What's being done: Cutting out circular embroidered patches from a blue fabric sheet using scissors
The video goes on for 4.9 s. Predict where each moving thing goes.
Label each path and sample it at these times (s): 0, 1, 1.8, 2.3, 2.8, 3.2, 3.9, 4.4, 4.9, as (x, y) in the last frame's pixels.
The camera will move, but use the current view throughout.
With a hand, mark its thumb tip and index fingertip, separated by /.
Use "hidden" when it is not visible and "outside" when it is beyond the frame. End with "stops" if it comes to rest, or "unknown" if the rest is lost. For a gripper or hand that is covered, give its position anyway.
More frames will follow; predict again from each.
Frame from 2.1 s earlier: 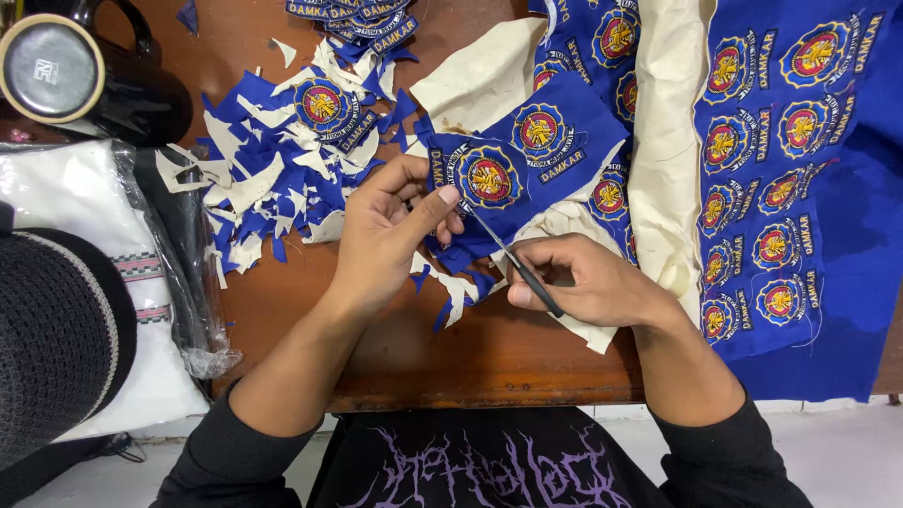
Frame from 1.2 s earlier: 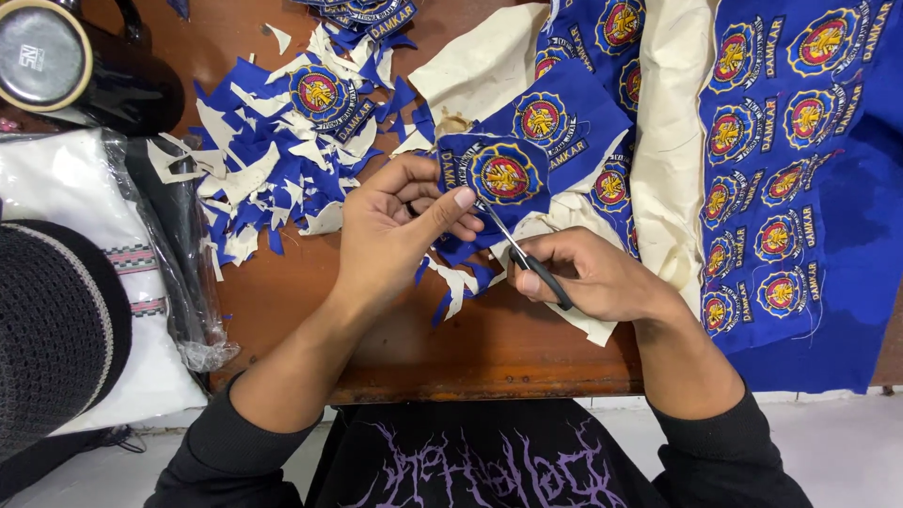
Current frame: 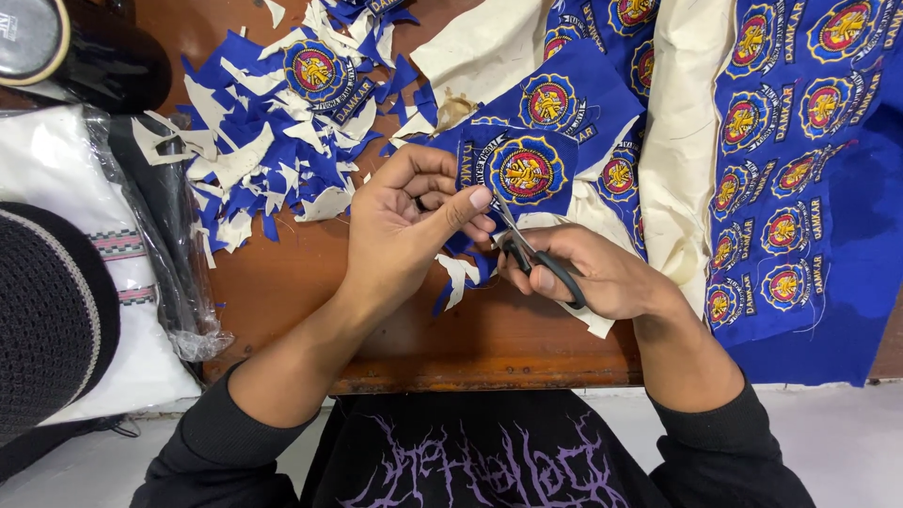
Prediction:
left hand: (486, 191)/(471, 175) (480, 193)/(468, 176) (474, 190)/(462, 174) (474, 188)/(459, 174) (472, 188)/(460, 172) (473, 188)/(461, 172) (487, 197)/(475, 180) (490, 207)/(472, 192) (490, 218)/(458, 166)
right hand: (520, 270)/(523, 295) (525, 274)/(526, 300) (523, 271)/(531, 296) (519, 271)/(529, 292) (517, 272)/(530, 291) (513, 270)/(527, 290) (520, 276)/(521, 296) (523, 271)/(509, 288) (532, 279)/(493, 269)

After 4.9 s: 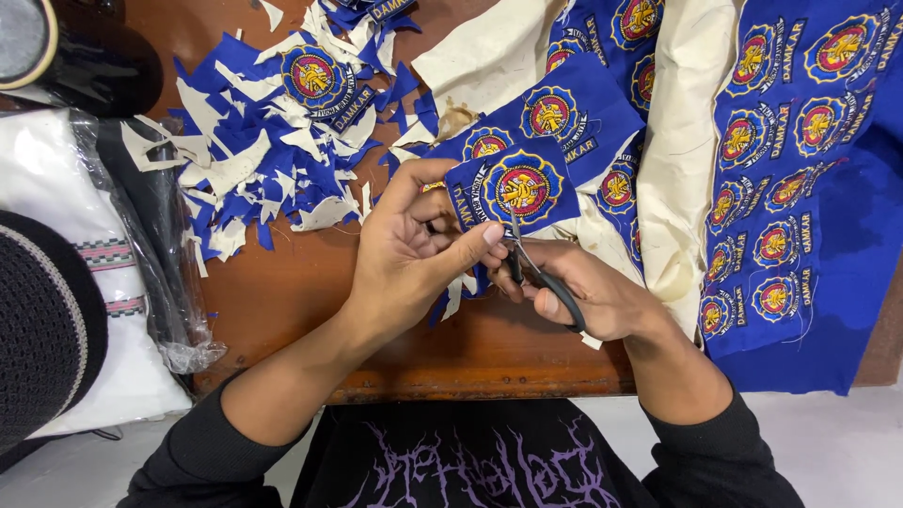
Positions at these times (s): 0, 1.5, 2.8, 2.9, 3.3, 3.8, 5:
black-handled scissors: (531, 267) (549, 263) (525, 274) (525, 273) (514, 271) (535, 263) (535, 285)
blue embroidered DAMKAR patch: (516, 190) (463, 202) (455, 209) (457, 212) (448, 206) (453, 207) (482, 229)
left hand: (496, 235)/(463, 181) (481, 221)/(476, 200) (483, 216)/(472, 188) (480, 225)/(470, 201) (485, 223)/(469, 198) (481, 214)/(472, 204) (480, 240)/(466, 220)
right hand: (539, 300)/(496, 284) (551, 293)/(520, 297) (502, 303)/(517, 297) (503, 301)/(518, 295) (488, 295)/(524, 281) (516, 288)/(523, 293) (548, 323)/(537, 325)

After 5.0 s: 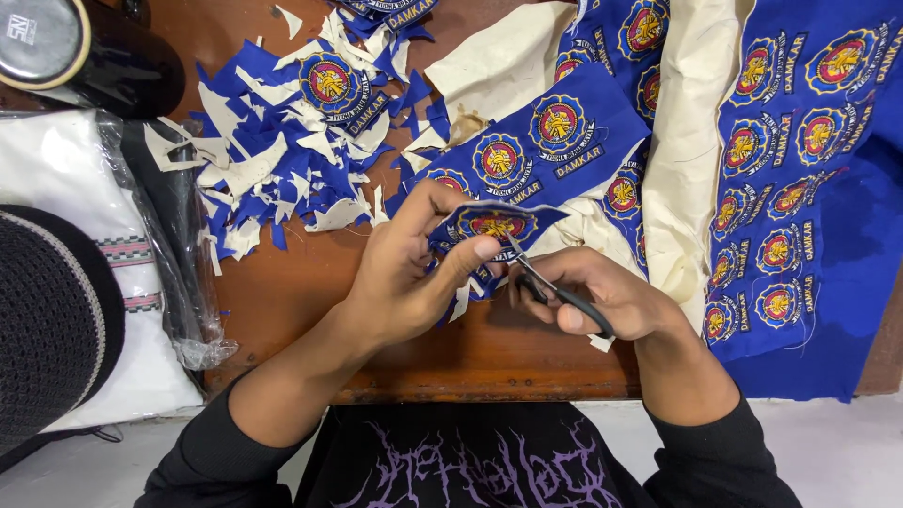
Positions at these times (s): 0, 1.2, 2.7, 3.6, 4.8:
left hand: (492, 239)/(478, 219) (494, 240)/(476, 218) (503, 250)/(504, 249) (502, 247)/(491, 271) (499, 250)/(506, 249)
right hand: (557, 319)/(545, 324) (543, 319)/(531, 324) (548, 323)/(516, 311) (543, 316)/(518, 310) (534, 315)/(518, 314)

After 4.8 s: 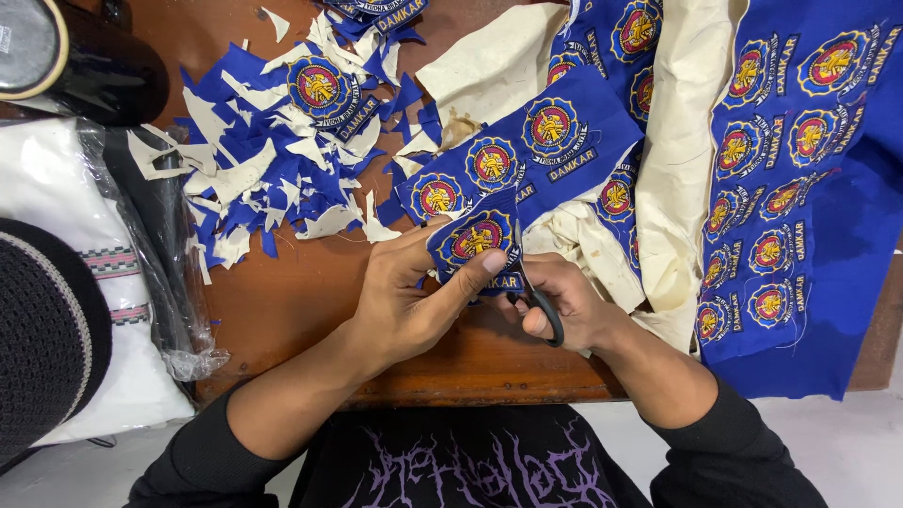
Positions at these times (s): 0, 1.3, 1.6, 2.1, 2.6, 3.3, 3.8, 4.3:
black-handled scissors: (528, 282) (523, 285) (519, 283) (523, 285) (523, 288) (521, 283) (520, 292) (520, 309)
blue embroidered DAMKAR patch: (476, 246) (469, 246) (465, 247) (471, 251) (471, 251) (465, 243) (464, 238) (468, 263)
left hand: (493, 258)/(500, 258) (489, 256)/(489, 238) (485, 250)/(490, 238) (485, 256)/(492, 256) (486, 255)/(491, 252) (486, 248)/(490, 252) (477, 238)/(482, 240) (481, 259)/(477, 273)
right hand: (529, 323)/(513, 321) (518, 320)/(511, 325) (517, 322)/(516, 327) (529, 323)/(510, 320) (530, 320)/(517, 321) (525, 315)/(516, 328) (517, 316)/(516, 335) (489, 357)/(510, 339)

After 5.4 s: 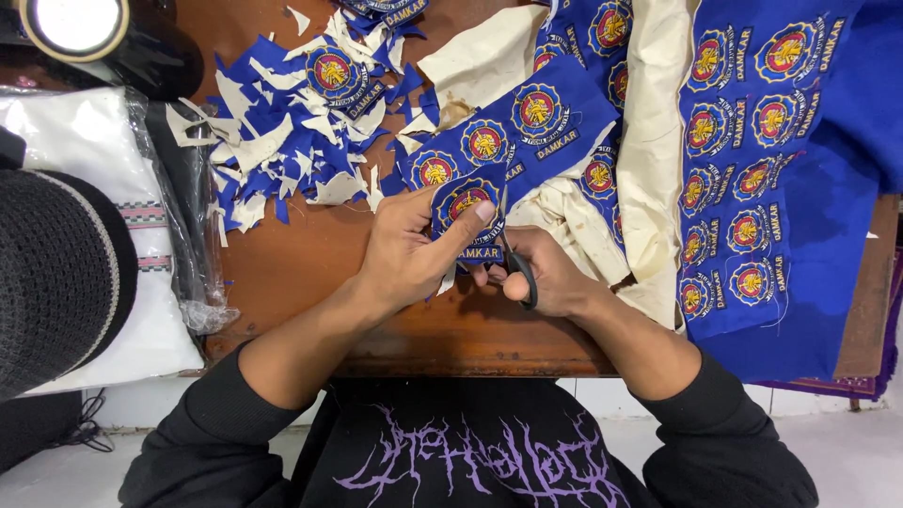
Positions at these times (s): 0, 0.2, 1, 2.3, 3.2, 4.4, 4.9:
left hand: (478, 210)/(476, 226) (492, 214)/(495, 230) (482, 211)/(481, 224) (482, 210)/(474, 238) (482, 208)/(471, 236) (480, 214)/(482, 222) (474, 213)/(482, 216)

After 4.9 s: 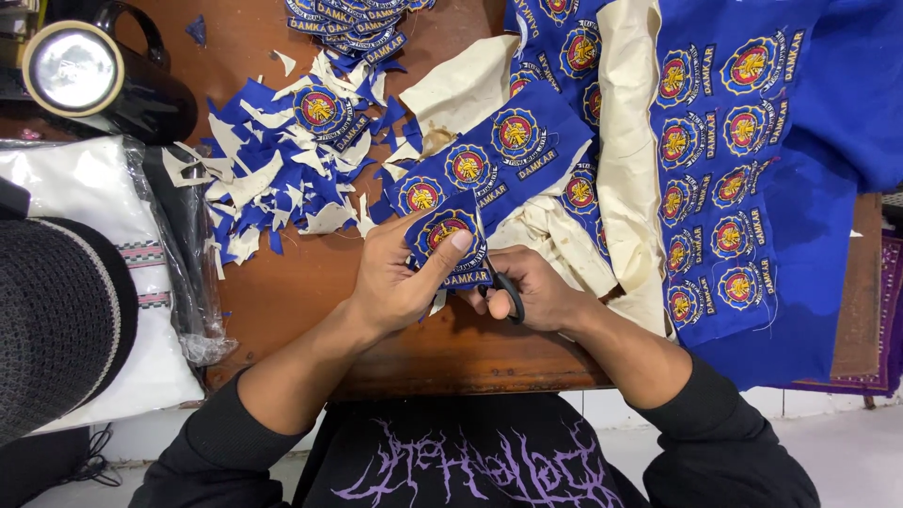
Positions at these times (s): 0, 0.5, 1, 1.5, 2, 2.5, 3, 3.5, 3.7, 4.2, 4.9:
right hand: (493, 311)/(478, 311) (492, 312)/(480, 312) (496, 313)/(482, 312) (495, 311)/(482, 309) (494, 313)/(483, 310) (501, 312)/(489, 307) (491, 311)/(480, 311) (504, 316)/(483, 315) (503, 317)/(481, 313) (514, 322)/(480, 316) (512, 319)/(479, 314)

